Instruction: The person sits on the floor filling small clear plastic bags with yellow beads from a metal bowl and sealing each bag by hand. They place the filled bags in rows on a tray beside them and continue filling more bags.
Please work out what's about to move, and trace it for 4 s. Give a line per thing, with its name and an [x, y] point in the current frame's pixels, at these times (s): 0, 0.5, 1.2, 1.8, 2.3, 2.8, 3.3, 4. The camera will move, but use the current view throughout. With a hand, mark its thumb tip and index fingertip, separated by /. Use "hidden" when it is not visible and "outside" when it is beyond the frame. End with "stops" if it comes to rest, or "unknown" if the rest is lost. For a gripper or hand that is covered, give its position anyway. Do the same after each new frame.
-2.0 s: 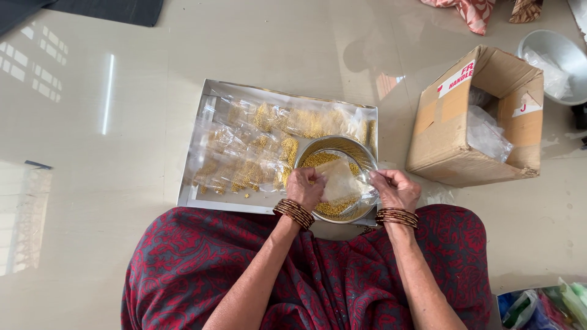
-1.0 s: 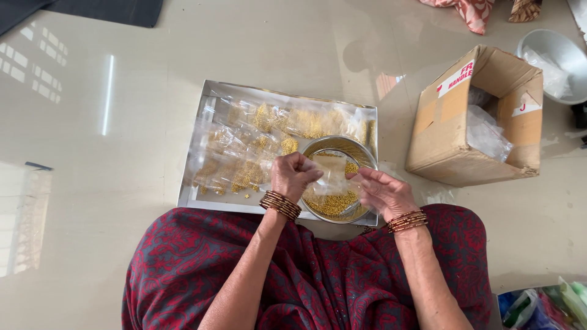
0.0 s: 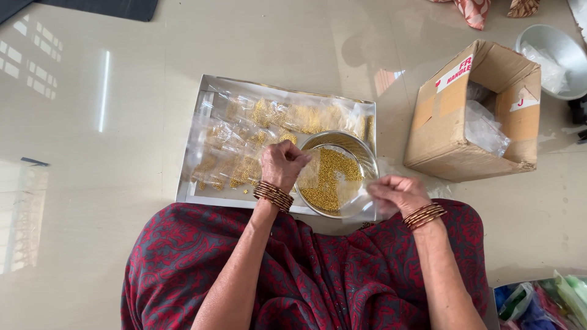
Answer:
small clear plastic bag: [309, 171] [313, 176] [331, 176] [330, 188] [330, 186] [328, 186] [327, 187] [324, 172]
small clear plastic bag: [356, 194] [349, 206] [331, 202] stops
left hand: [309, 155]/[302, 157] [314, 161]/[310, 161] [326, 168]/[324, 171] [329, 167]/[322, 172] [333, 165]/[327, 176] [330, 162]/[322, 177] [330, 171]/[325, 174] [313, 166]/[313, 161]
right hand: [374, 188]/[373, 186] [364, 201]/[375, 190] [347, 172]/[345, 165] [333, 185]/[334, 173] [326, 182]/[329, 174] [333, 177]/[329, 175] [321, 181]/[326, 182] [328, 173]/[328, 175]

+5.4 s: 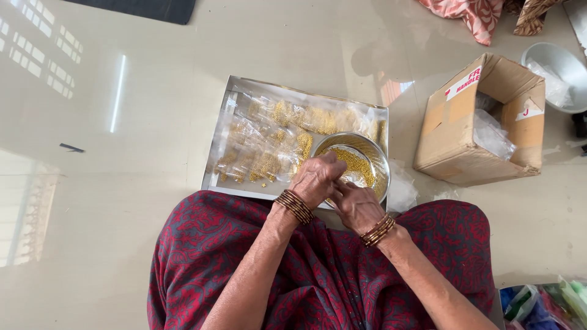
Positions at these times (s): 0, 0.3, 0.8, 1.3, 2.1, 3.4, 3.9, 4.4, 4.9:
small clear plastic bag: [338, 183] [336, 184] [335, 180] [320, 167] [298, 162] [347, 182] [343, 179] [339, 187] [358, 176]
left hand: [336, 183]/[336, 173] [333, 175]/[335, 168] [332, 177]/[332, 174] [309, 158]/[320, 155] [288, 155]/[299, 146] [342, 186]/[343, 178] [338, 183]/[338, 176] [329, 171]/[334, 166] [330, 148]/[334, 159]
right hand: [337, 201]/[331, 192] [340, 199]/[332, 188] [338, 191]/[334, 185] [352, 173]/[357, 164] [322, 196]/[320, 163] [347, 176]/[348, 170] [346, 172]/[344, 168] [342, 191]/[335, 170] [365, 180]/[365, 177]

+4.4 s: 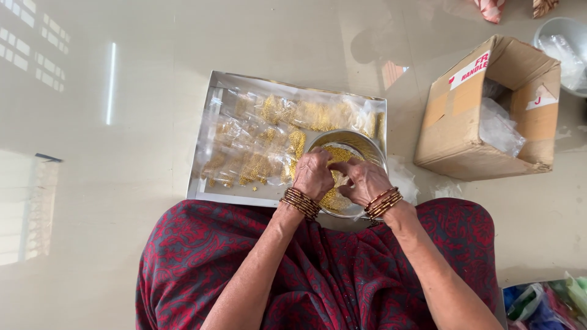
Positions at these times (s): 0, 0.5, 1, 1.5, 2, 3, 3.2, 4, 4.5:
small clear plastic bag: [336, 183] [354, 173] [357, 169] [357, 179] [347, 178] [349, 191] stops
left hand: [325, 166]/[331, 161] [324, 144]/[329, 154] [340, 157]/[342, 157] [349, 170]/[346, 167] [337, 166]/[339, 169] [329, 155]/[336, 150] [327, 151]/[334, 139] [291, 182]/[284, 176] [295, 186]/[280, 177]
right hand: [338, 188]/[330, 166] [361, 177]/[362, 174] [368, 174]/[363, 178] [368, 176]/[371, 170] [362, 176]/[364, 168] [353, 192]/[352, 188] [354, 190]/[353, 185] [344, 184]/[342, 181] [342, 187]/[340, 184]

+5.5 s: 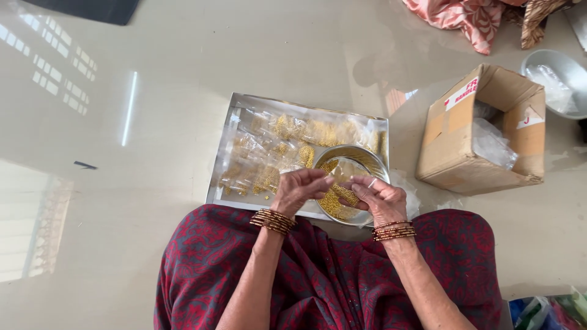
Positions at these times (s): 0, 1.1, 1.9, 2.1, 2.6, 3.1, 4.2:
small clear plastic bag: [345, 185] [397, 150] [378, 149] hidden hidden hidden hidden
left hand: [327, 179]/[325, 174] [233, 130]/[228, 127] [221, 130]/[221, 140] [208, 132]/[212, 135] [207, 123]/[214, 132] [211, 120]/[215, 132] [255, 125]/[252, 136]
right hand: [355, 187]/[352, 178] [401, 151]/[399, 149] [375, 155]/[384, 151] [347, 127]/[348, 120] [238, 142]/[244, 135] [251, 128]/[253, 138] [393, 140]/[393, 137]

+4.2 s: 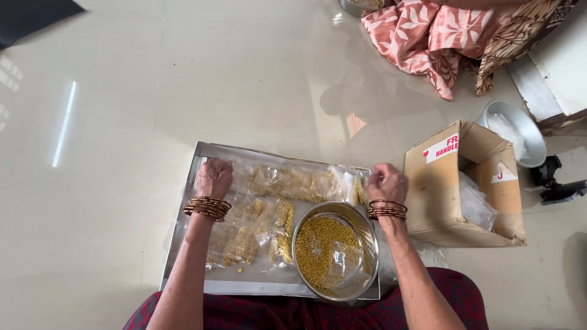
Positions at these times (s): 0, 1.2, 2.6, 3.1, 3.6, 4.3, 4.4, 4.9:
bunch of bead-filled bags: [292, 183] [279, 178] [235, 169] stops
small bead-filled bag: [358, 188] hidden [284, 172] [292, 178] [295, 177] [299, 176] [311, 173] [296, 174]
left hand: [228, 162]/[224, 174] [233, 161]/[235, 170] [193, 165]/[195, 164] [193, 162]/[187, 161] [205, 163]/[206, 171] [271, 188]/[254, 175] [268, 188]/[256, 175] [264, 181]/[259, 177]
right hand: [377, 173]/[376, 169] [320, 174]/[342, 163] [290, 156]/[305, 146] [294, 170]/[308, 168] [278, 155]/[278, 160] [309, 172]/[312, 170] [313, 167]/[314, 166] [315, 160]/[316, 162]

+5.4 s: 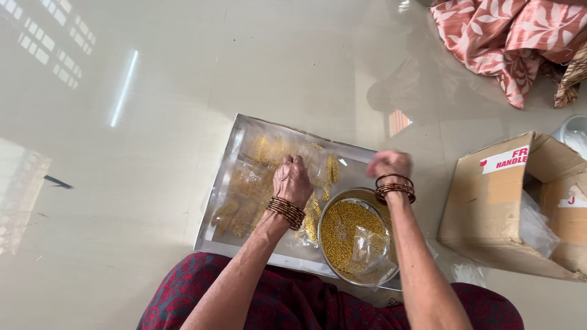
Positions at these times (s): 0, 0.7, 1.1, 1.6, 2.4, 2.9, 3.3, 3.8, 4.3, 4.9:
small clear plastic bag: [368, 248] [368, 248] [368, 248] [368, 248] [385, 235] [368, 242] [374, 242] [372, 255] [371, 258] [375, 251]
bunch of bead-filled bags: [282, 151] [303, 161] stops
left hand: [297, 177]/[297, 164] [296, 170]/[293, 173] [311, 267]/[314, 254] [306, 258]/[310, 256] [342, 246]/[332, 241] [353, 238]/[349, 225] [358, 241]/[356, 227] [376, 249]/[363, 241] [377, 263]/[360, 237] [375, 254]/[357, 238]
right hand: [374, 152]/[372, 148] [398, 202]/[393, 199] [360, 277]/[364, 269] [358, 285]/[362, 273] [381, 233]/[380, 228] [391, 250]/[381, 244] [386, 249]/[384, 244] [372, 241]/[381, 248] [374, 251]/[373, 252] [379, 250]/[375, 248]

